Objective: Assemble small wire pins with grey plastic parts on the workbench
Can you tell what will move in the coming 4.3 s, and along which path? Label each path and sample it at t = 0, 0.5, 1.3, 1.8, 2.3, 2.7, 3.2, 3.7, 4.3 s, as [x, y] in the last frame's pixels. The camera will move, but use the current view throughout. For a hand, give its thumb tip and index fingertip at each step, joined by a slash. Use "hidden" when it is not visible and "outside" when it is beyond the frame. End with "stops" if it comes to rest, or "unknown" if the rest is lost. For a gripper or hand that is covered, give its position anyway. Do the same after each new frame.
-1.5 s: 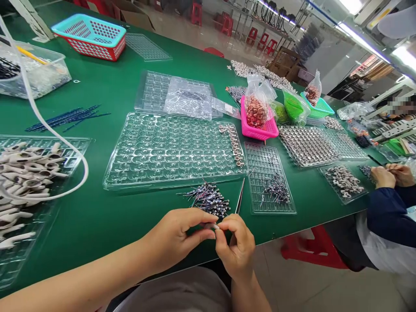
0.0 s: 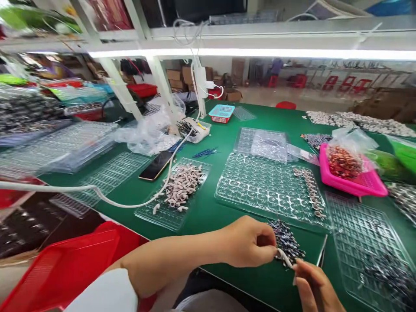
small rose-gold ring cap: hidden hidden [317, 213] [306, 213] [274, 228] [259, 221] [278, 259] stops
thin wire pin with dark head: hidden hidden hidden hidden [270, 251] [266, 252] [280, 261] [283, 264] [284, 264]
left hand: [271, 254]/[270, 255] [190, 180]/[189, 179] [322, 216]/[318, 210] [311, 210]/[311, 213] [276, 234]/[274, 231] [262, 226]/[267, 230] [285, 257]/[272, 264] [287, 259]/[272, 263] [281, 259]/[271, 264]

